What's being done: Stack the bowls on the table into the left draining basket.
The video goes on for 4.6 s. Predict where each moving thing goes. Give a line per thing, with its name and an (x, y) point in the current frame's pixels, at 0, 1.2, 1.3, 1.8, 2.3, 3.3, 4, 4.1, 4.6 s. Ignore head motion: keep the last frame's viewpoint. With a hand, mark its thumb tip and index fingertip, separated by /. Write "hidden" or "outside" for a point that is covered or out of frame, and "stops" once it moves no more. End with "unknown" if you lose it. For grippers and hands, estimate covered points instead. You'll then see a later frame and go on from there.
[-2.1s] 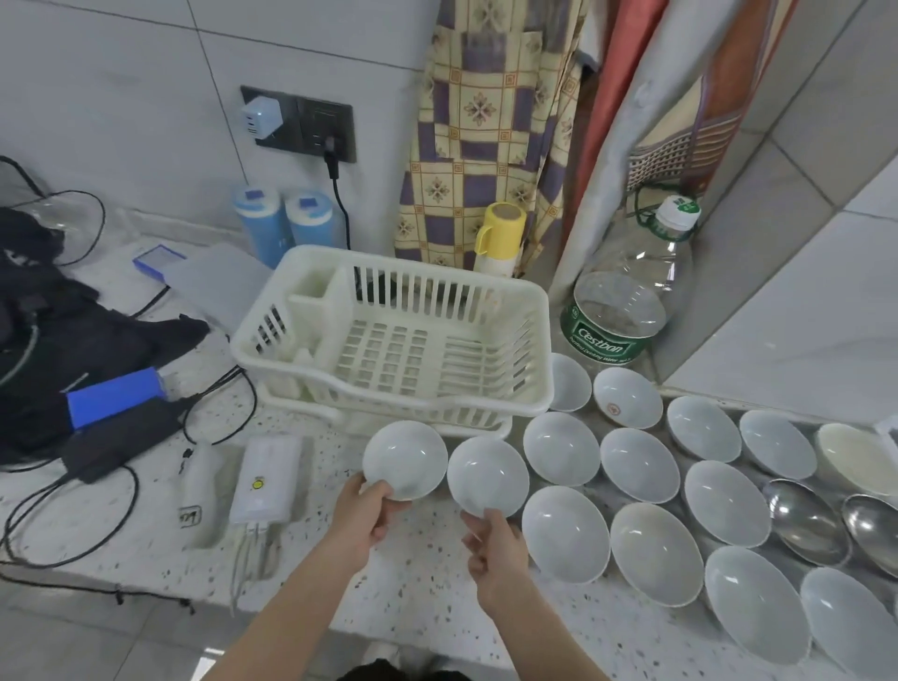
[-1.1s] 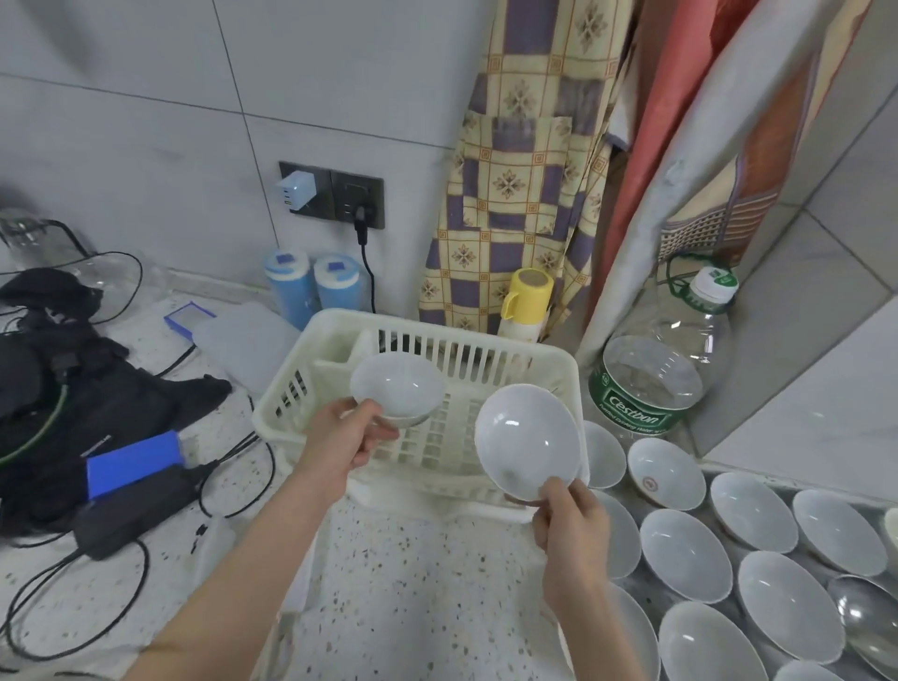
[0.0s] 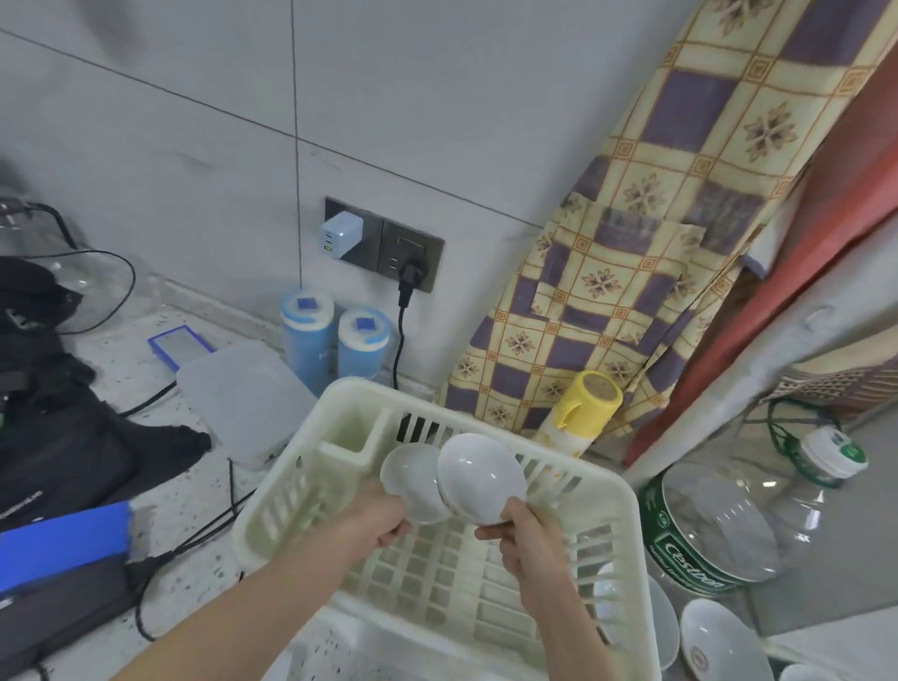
white ceramic bowl: (411, 482) (413, 519) (412, 521) hidden hidden (415, 528) stops
white ceramic bowl: (480, 477) (424, 475) (422, 477) (416, 477) (417, 474) (432, 502) stops
left hand: (389, 513)/(414, 500) (384, 472)/(401, 504) (385, 480)/(397, 502) (386, 510)/(398, 513) (389, 504)/(399, 502) outside outside outside outside
right hand: (505, 519)/(492, 514) (447, 495)/(450, 474) (446, 497)/(448, 474) (444, 504)/(448, 493) (451, 501)/(463, 492) outside outside outside outside

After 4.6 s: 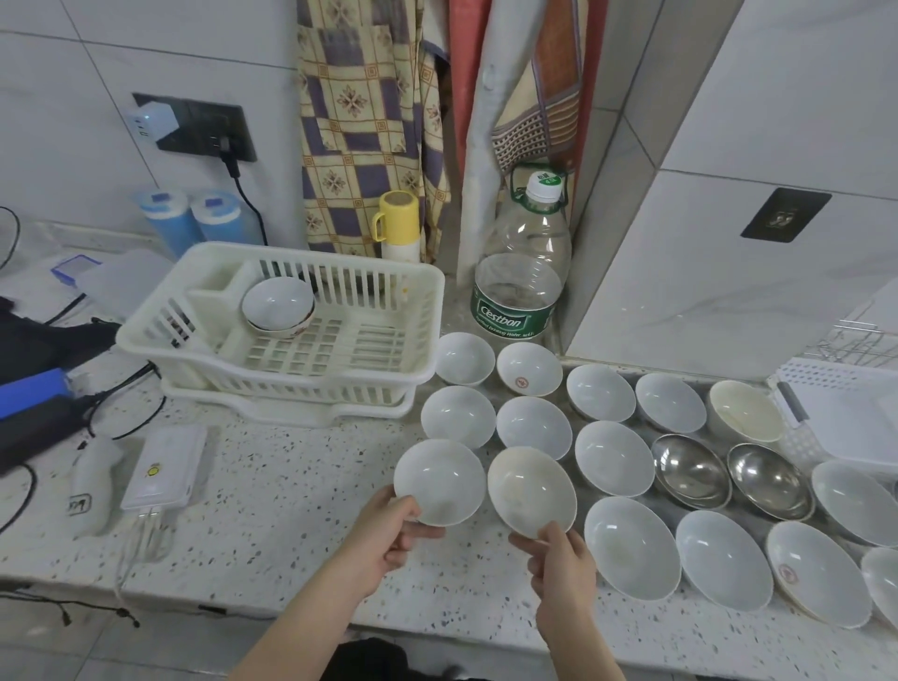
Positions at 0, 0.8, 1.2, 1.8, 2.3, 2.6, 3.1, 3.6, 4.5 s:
white ceramic bowl: (439, 482) (255, 298) (261, 285) (272, 281) (279, 293) (280, 299) (277, 297) (266, 296) hidden
cream ceramic bowl: (532, 491) (405, 323) (357, 285) (342, 291) (346, 295) (349, 296) (344, 301) (308, 277) (273, 286)
left hand: (414, 519)/(421, 489) (230, 324)/(237, 312) (234, 302)/(245, 300) (252, 289)/(252, 274) (256, 297)/(255, 281) (249, 296)/(256, 290) (237, 295)/(241, 283) (230, 277)/(249, 284) (243, 284)/(242, 276)
right hand: (541, 536)/(539, 538) (425, 362)/(418, 363) (376, 313)/(368, 311) (359, 316)/(357, 317) (360, 320)/(358, 321) (363, 321)/(361, 323) (359, 324)/(356, 324) (333, 296)/(323, 302) (308, 297)/(296, 302)

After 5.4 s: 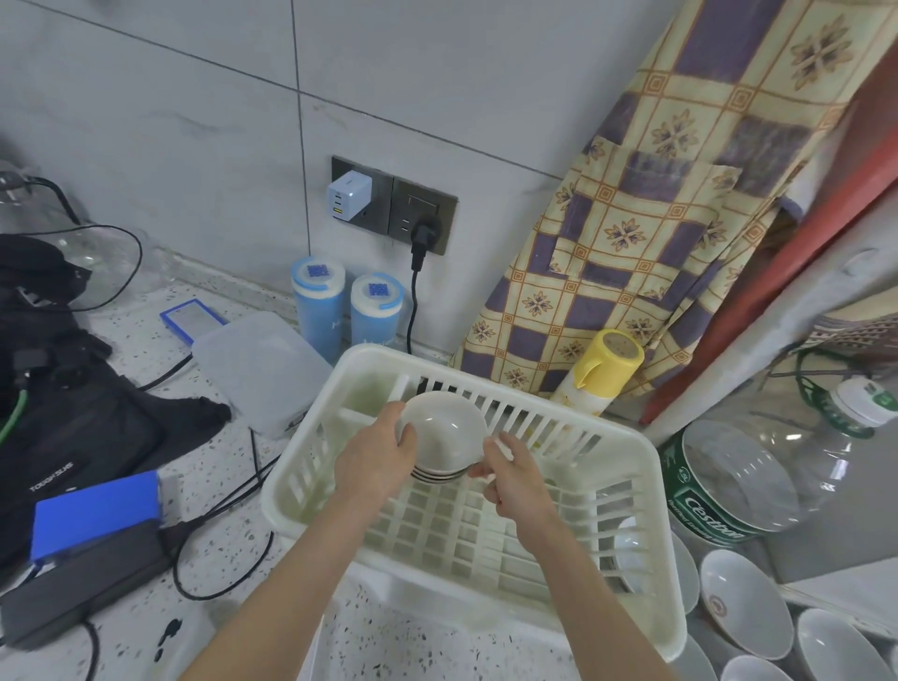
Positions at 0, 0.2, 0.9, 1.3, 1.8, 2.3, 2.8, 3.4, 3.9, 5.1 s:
white ceramic bowl: (693, 677) (693, 677) (693, 677) (693, 677) (657, 672) outside outside (449, 466) (447, 406) (450, 413)
white ceramic bowl: (758, 671) (758, 671) (758, 671) (758, 671) outside outside outside (613, 498) (528, 471) (518, 469)
left hand: (406, 420)/(403, 400) (401, 415)/(394, 394) (653, 679)/outside outside outside outside outside (424, 513)/(434, 493) (423, 446)/(431, 431) (428, 446)/(432, 426)
right hand: (486, 437)/(497, 427) (540, 454)/(550, 434) outside outside outside outside outside (653, 550)/(629, 554) (550, 505)/(543, 500) (538, 509)/(533, 502)

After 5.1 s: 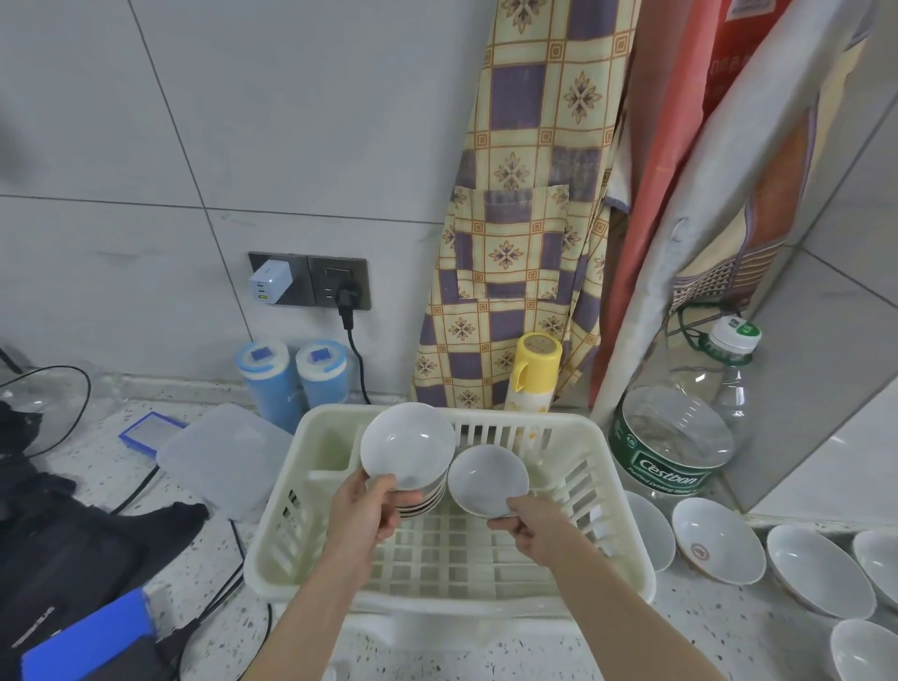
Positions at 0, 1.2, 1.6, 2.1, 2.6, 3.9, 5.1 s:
white ceramic bowl: (407, 445) (496, 461) (491, 474) (488, 476) (489, 475) (476, 480) (476, 480)
white ceramic bowl: (488, 480) (485, 506) hidden hidden hidden hidden hidden
white bowl with red emblem: (718, 541) (718, 541) (718, 541) (718, 541) (718, 541) (718, 541) (740, 554)
left hand: (392, 481)/(394, 462) (461, 514)/(462, 519) (472, 500)/(470, 513) (469, 505)/(474, 512) (468, 506)/(475, 514) (710, 612)/(712, 615) (641, 579)/(644, 574)
right hand: (515, 511)/(512, 507) (534, 480)/(526, 464) (529, 488)/(522, 474) (522, 484)/(524, 469) (523, 492)/(514, 496) (740, 591)/(731, 594) (756, 586)/(743, 576)

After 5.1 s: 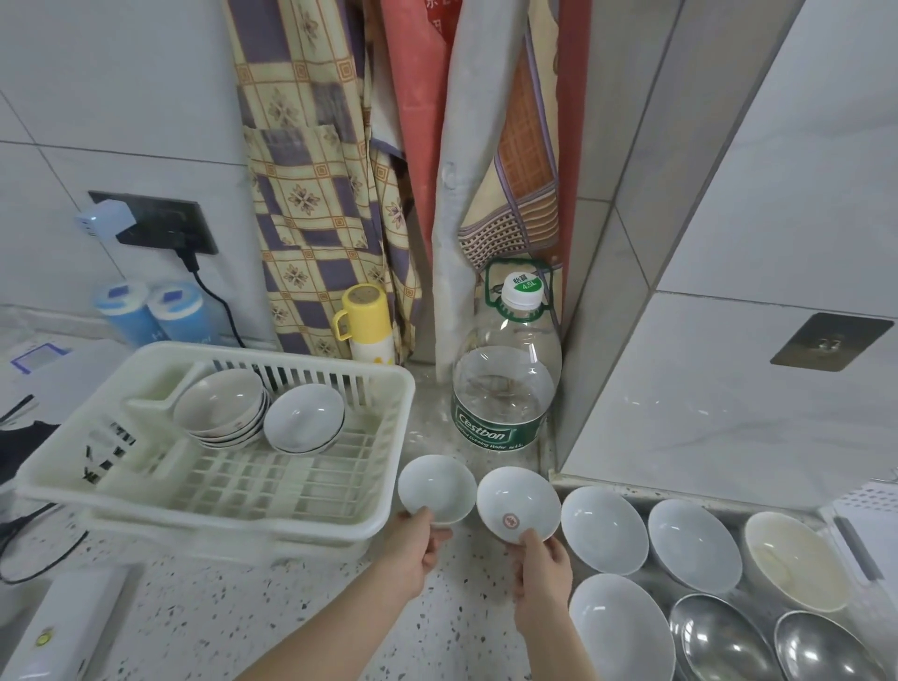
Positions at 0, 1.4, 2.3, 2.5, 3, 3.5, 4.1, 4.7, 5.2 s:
white ceramic bowl: (436, 490) (201, 409) (198, 379) (196, 380) (191, 377) (198, 378) (289, 402) (295, 408) (297, 407)
white bowl with red emblem: (518, 506) (326, 406) (312, 405) (305, 409) (311, 420) (301, 413) hidden hidden hidden
left hand: (426, 521)/(431, 517) (174, 442)/(194, 442) (171, 411)/(193, 405) (170, 410)/(192, 402) (166, 409)/(189, 401) (171, 409)/(190, 400) (254, 406)/(258, 396) (267, 424)/(270, 439) (279, 433)/(285, 445)
right hand: (522, 535)/(525, 527) (341, 427)/(355, 412) (335, 421)/(331, 414) (327, 424)/(326, 417) (331, 425)/(345, 418) (331, 413)/(336, 416) (323, 427)/(316, 411) (322, 426)/(330, 410) (320, 420)/(317, 426)

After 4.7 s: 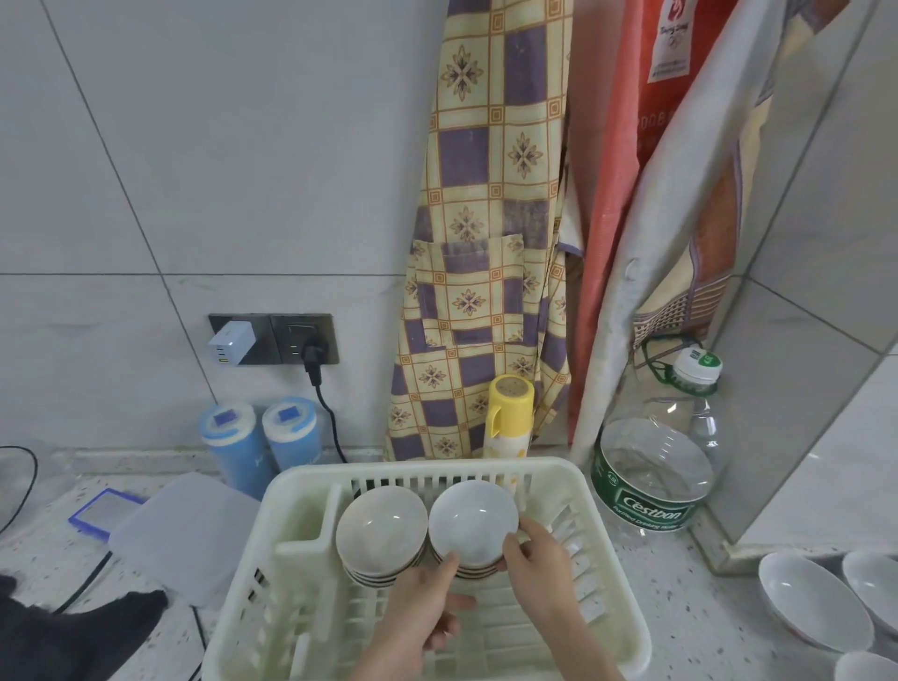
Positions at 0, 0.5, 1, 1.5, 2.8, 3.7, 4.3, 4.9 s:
white ceramic bowl: hidden hidden hidden outside outside outside (318, 602) (302, 577)
white bowl with flower print: (866, 668) (866, 668) (866, 668) (866, 668) outside (715, 554) (467, 582) (432, 614)
left hand: (453, 547)/(451, 564) (461, 555)/(465, 568) (456, 558)/(458, 563) outside outside outside/(458, 639) (289, 616)/(289, 570) (302, 592)/(294, 558)
right hand: (508, 538)/(503, 517) (506, 531)/(501, 539) (509, 526)/(504, 536) (661, 593)/(648, 564) outside (778, 647)/(753, 621) (515, 607)/(505, 570) (469, 601)/(461, 614)

